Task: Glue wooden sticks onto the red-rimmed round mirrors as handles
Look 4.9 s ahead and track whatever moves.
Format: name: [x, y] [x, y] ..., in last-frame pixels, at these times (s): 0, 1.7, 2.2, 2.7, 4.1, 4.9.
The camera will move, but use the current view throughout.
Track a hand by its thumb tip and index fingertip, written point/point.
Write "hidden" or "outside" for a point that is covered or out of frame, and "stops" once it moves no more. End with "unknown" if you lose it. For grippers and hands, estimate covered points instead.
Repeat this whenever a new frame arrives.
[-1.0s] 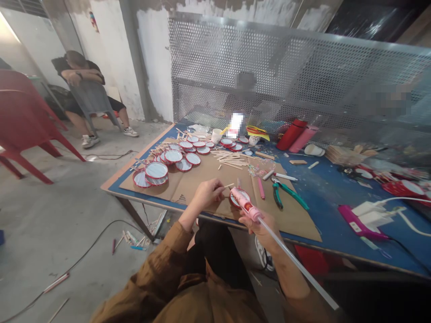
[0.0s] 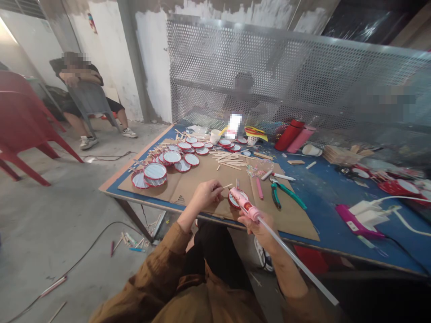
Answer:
pink hot glue gun: [247, 207] [327, 212] [322, 209] stops
red-rimmed round mirror with handle: [238, 198] [238, 198] [238, 198] [239, 199] [236, 207] [236, 207]
right hand: [237, 217]/[240, 215] [323, 211]/[333, 215] [299, 201]/[302, 205] [237, 202]/[247, 192] [229, 214]/[240, 188] [231, 213]/[240, 187]

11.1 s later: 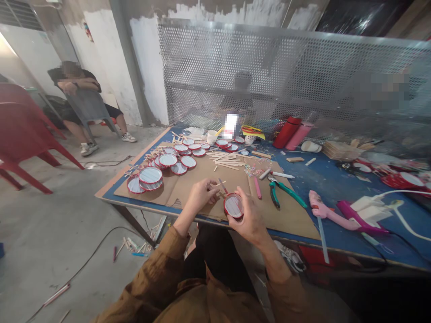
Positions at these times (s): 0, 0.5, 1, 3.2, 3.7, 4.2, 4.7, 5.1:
red-rimmed round mirror with handle: [234, 205] [234, 206] [233, 206] [158, 174] stops
right hand: [231, 212]/[237, 186] [231, 212]/[238, 186] [230, 213]/[236, 187] [164, 175]/[162, 154] [216, 174]/[211, 174] [230, 165]/[230, 170] [210, 156]/[209, 160] [225, 146]/[222, 146]

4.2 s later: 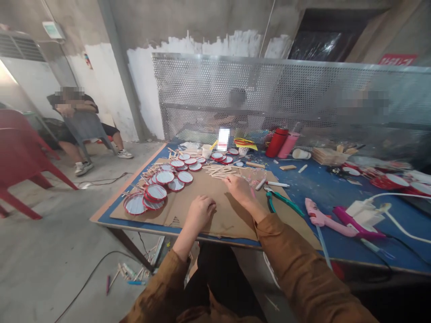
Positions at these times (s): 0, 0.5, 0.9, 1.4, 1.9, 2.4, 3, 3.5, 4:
red-rimmed round mirror: [217, 155] [217, 155] [216, 155] [216, 158] [204, 197] [209, 202] [211, 203] [211, 203] [214, 207]
left hand: [214, 206]/[215, 208] [209, 203]/[209, 210] [210, 206]/[210, 212] [202, 193]/[205, 193] [204, 197]/[205, 189] [207, 195]/[205, 194] [205, 196]/[207, 198] [207, 196]/[207, 196] [212, 198]/[209, 190]
right hand: [226, 178]/[227, 183] [207, 171]/[206, 174] [220, 159]/[217, 160] [222, 160]/[222, 161] [202, 208]/[205, 210] [254, 171]/[249, 171] [254, 178]/[249, 178] [247, 181]/[245, 182] [224, 186]/[223, 186]

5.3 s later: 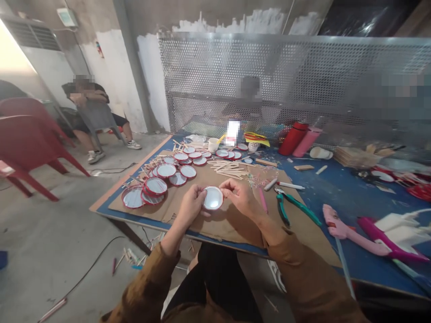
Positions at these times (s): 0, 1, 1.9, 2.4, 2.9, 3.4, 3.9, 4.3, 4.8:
red-rimmed round mirror: [212, 198] [204, 192] [207, 203] [209, 203] [209, 203] [218, 194] [221, 194] [218, 196] [215, 204]
left hand: [209, 190]/[205, 193] [196, 187]/[194, 189] [208, 191]/[207, 192] [205, 191]/[205, 194] [206, 191]/[207, 191] [218, 206]/[213, 185] [218, 206]/[213, 186] [218, 205]/[209, 180] [209, 195]/[213, 193]
right hand: [221, 189]/[220, 191] [215, 200]/[218, 200] [256, 181]/[253, 183] [258, 178]/[255, 179] [212, 196]/[211, 199] [222, 187]/[221, 190] [223, 187]/[223, 190] [222, 189]/[221, 191] [217, 194]/[217, 198]

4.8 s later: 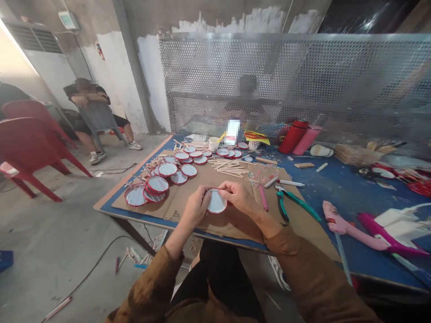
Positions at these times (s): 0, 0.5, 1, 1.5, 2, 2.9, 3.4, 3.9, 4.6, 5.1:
left hand: [210, 193]/[214, 191] [209, 192]/[212, 193] [209, 191]/[210, 193] [217, 197]/[214, 188] [222, 210]/[217, 188] [221, 209]/[218, 188] [213, 192]/[213, 193] [213, 194]/[212, 196] [215, 196]/[213, 196] [216, 196]/[213, 197]
right hand: [218, 191]/[218, 195] [217, 192]/[218, 195] [217, 192]/[218, 195] [221, 188]/[221, 191] [223, 187]/[222, 190] [224, 188]/[223, 191] [217, 193]/[218, 197] [284, 170]/[278, 170] [270, 171]/[261, 170] [271, 177]/[269, 178]

